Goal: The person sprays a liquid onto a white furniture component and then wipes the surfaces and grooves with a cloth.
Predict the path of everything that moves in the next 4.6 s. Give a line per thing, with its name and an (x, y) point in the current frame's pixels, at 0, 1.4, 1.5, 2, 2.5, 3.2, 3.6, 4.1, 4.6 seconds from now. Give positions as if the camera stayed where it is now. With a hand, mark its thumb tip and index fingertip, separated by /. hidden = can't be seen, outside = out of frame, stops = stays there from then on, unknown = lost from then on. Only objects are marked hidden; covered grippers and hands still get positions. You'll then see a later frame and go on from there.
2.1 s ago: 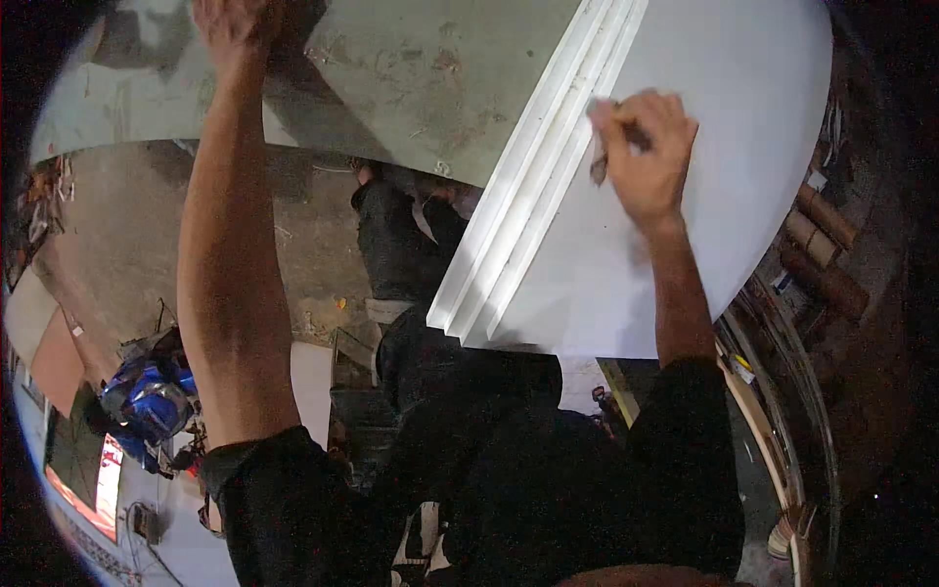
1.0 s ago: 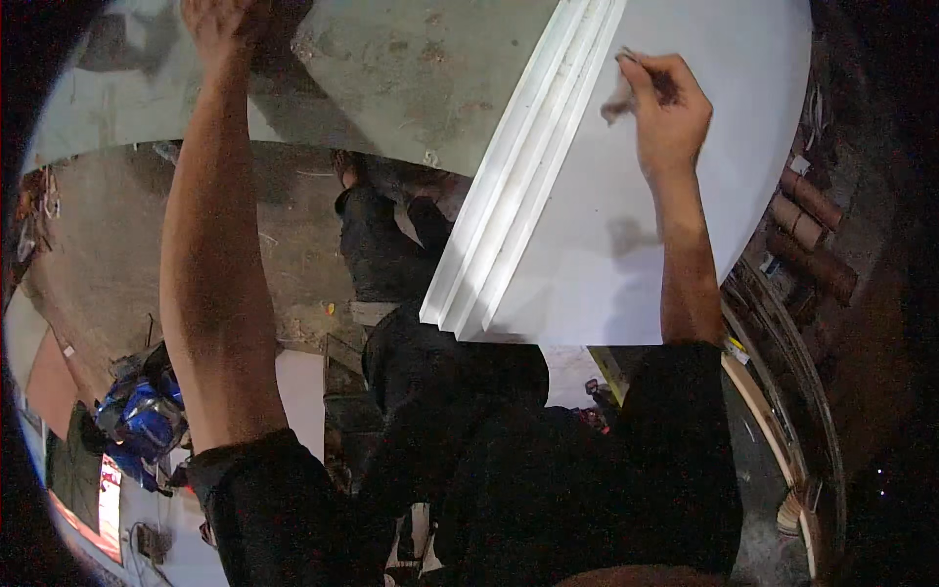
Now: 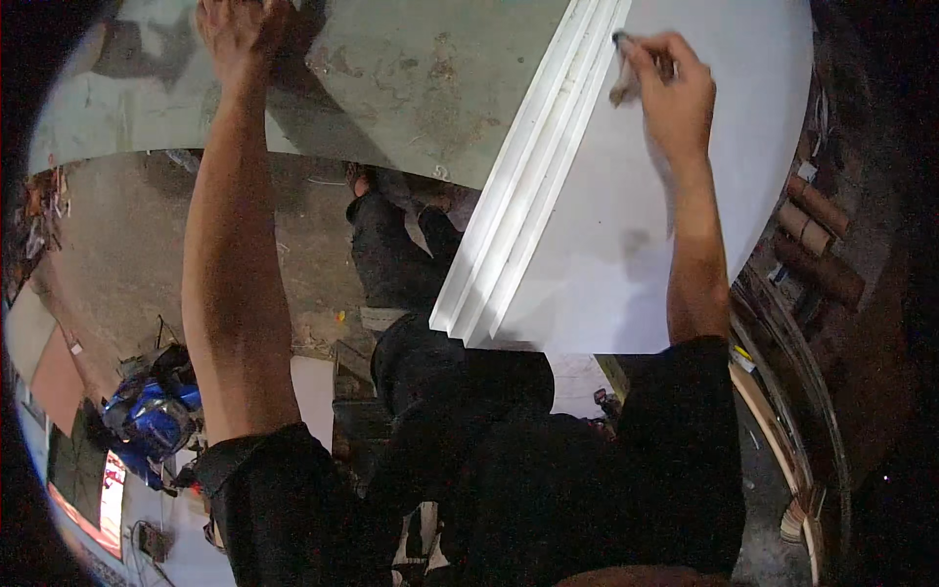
small grey-beige cloth: (624, 73) (594, 124) (596, 118) (596, 130) (587, 81) (607, 200) (604, 114) (570, 172) (599, 105)
right hand: (616, 55)/(617, 61) (589, 103)/(593, 111) (591, 101)/(597, 110) (597, 112)/(602, 113) (606, 91)/(601, 82) (608, 173)/(614, 165) (614, 116)/(610, 105) (586, 155)/(581, 149) (590, 109)/(596, 106)

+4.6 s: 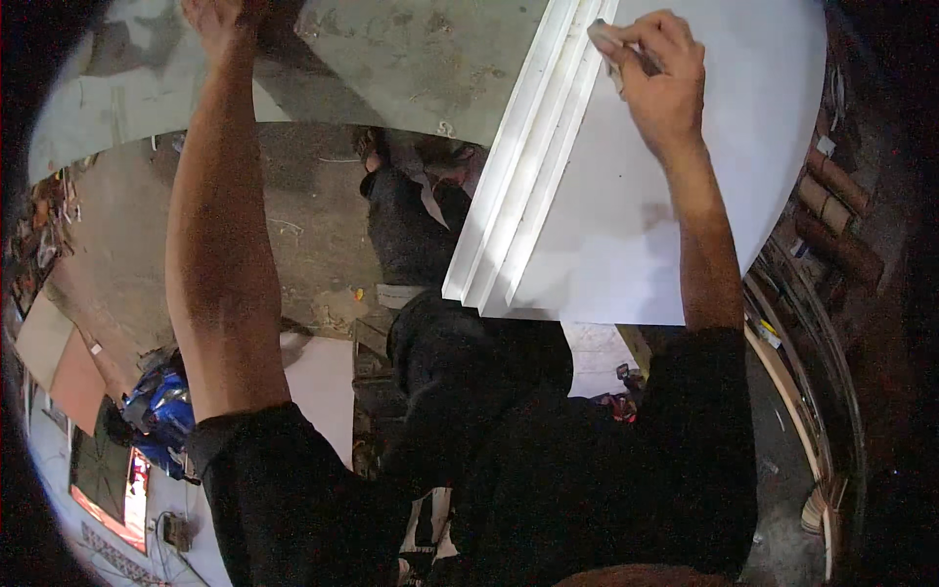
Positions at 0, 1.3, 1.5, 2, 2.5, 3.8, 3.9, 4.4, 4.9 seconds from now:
small grey-beige cloth: (610, 53) (588, 37) (585, 98) (573, 89) (582, 100) (584, 130) (583, 139) (581, 148) (579, 156)
right hand: (601, 58)/(608, 54) (599, 65)/(589, 63) (596, 89)/(589, 90) (592, 103)/(574, 97) (599, 94)/(586, 87) (588, 123)/(599, 130) (583, 127)/(593, 136) (599, 130)/(601, 138) (594, 127)/(604, 138)

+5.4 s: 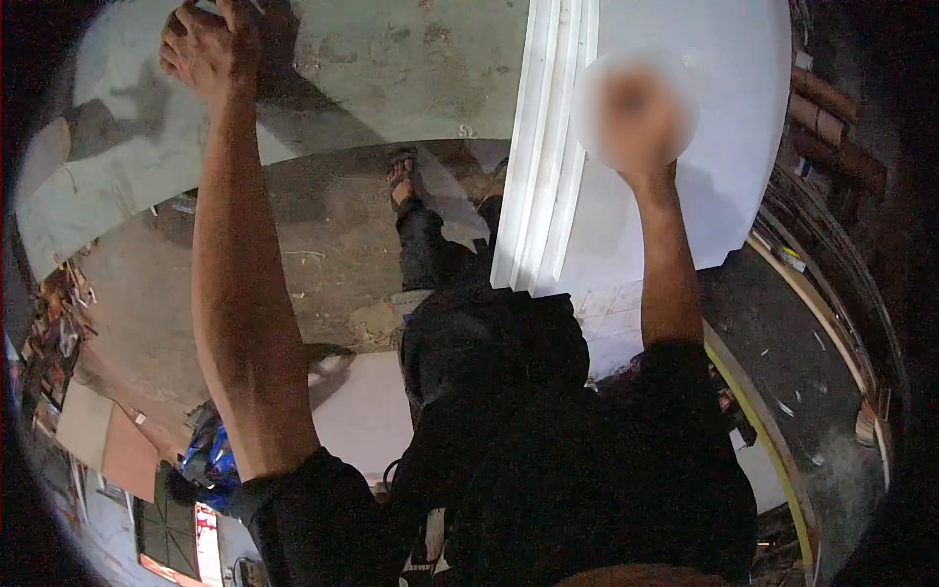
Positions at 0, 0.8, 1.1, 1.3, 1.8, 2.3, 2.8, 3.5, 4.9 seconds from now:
small grey-beige cloth: hidden hidden (602, 98) (603, 43) (598, 107) (596, 136) (587, 131) (548, 228) (589, 180)
left hand: outside outside outside outside outside outside/(195, 0) outside outside outside
right hand: (597, 87)/(610, 96) (603, 91)/(612, 100) (603, 79)/(614, 86) (609, 55)/(612, 63) (603, 90)/(601, 93) (607, 118)/(604, 122) (596, 121)/(589, 121) (587, 203)/(581, 196) (599, 136)/(599, 130)

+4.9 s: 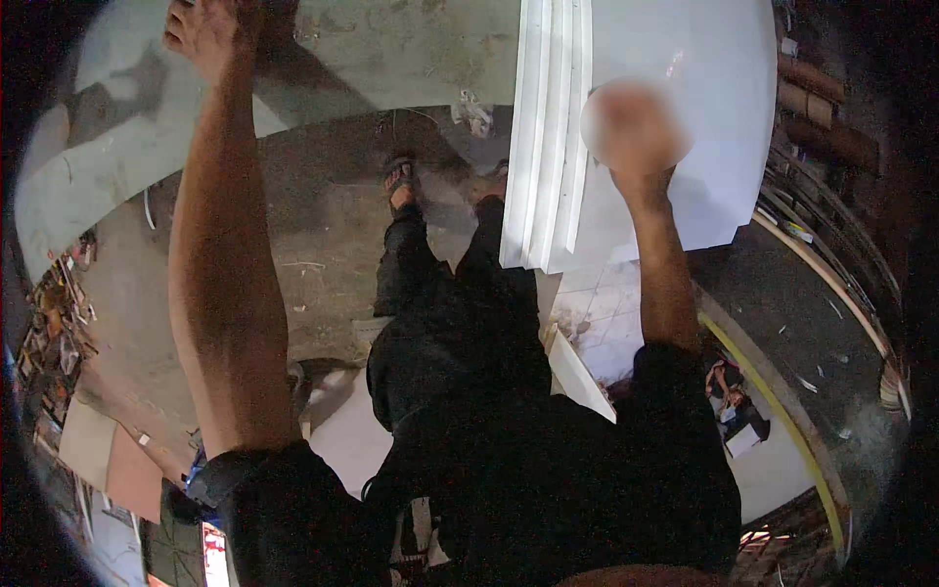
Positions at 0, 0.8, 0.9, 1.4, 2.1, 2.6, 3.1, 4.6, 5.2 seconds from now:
small grey-beige cloth: (597, 147) (596, 173) (597, 170) (597, 180) (593, 166) (596, 172) (597, 155) (599, 127) (584, 189)
right hand: (602, 103)/(602, 96) (591, 129)/(600, 132) (593, 123)/(601, 126) (602, 140)/(608, 131) (599, 116)/(605, 120) (595, 120)/(604, 124) (595, 118)/(605, 126) (599, 84)/(606, 84) (593, 151)/(602, 154)

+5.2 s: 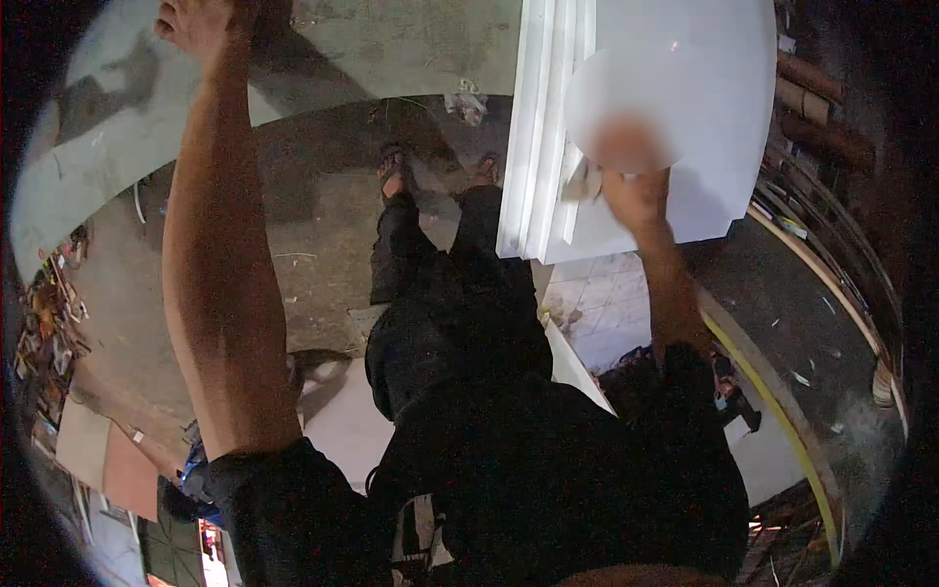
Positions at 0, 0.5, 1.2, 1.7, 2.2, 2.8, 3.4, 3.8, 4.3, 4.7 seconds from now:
small grey-beige cloth: (584, 179) (575, 183) (581, 164) (592, 144) (575, 153) (596, 114) (570, 146) (573, 129) (570, 146) (573, 129)
right hand: (594, 141)/(604, 144) (586, 141)/(600, 146) (591, 119)/(600, 122) (610, 105)/(619, 101) (595, 106)/(605, 111) (618, 74)/(626, 77) (596, 112)/(605, 117) (598, 103)/(609, 109) stops

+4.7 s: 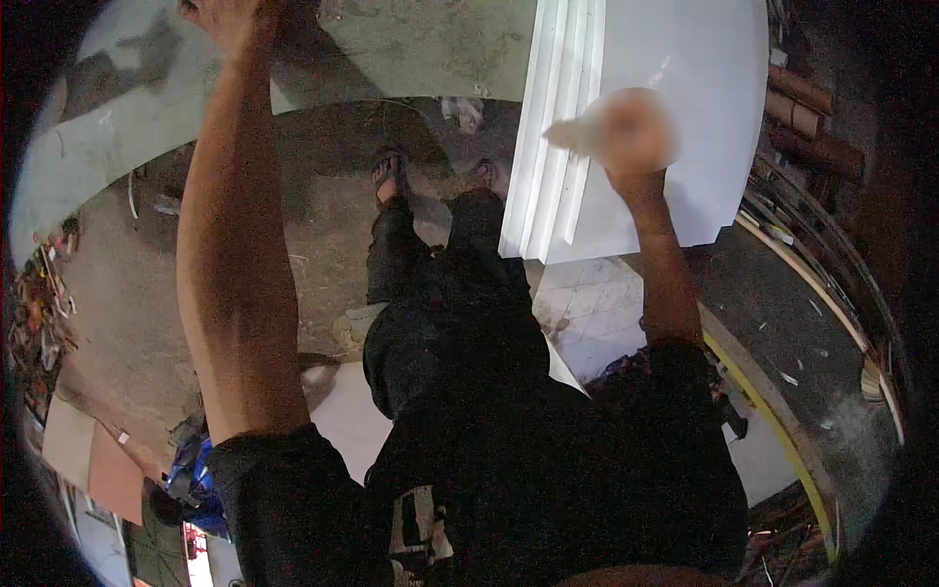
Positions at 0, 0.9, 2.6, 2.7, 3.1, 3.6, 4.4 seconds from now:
small grey-beige cloth: (574, 135) (573, 243) (559, 218) (553, 245) (560, 239) (565, 214) (600, 210)
right hand: (601, 114)/(609, 120) (603, 221)/(604, 216) (577, 198)/(585, 203) (577, 214)/(584, 217) (576, 203)/(588, 210) (588, 199)/(597, 197) (604, 246)/(625, 235)

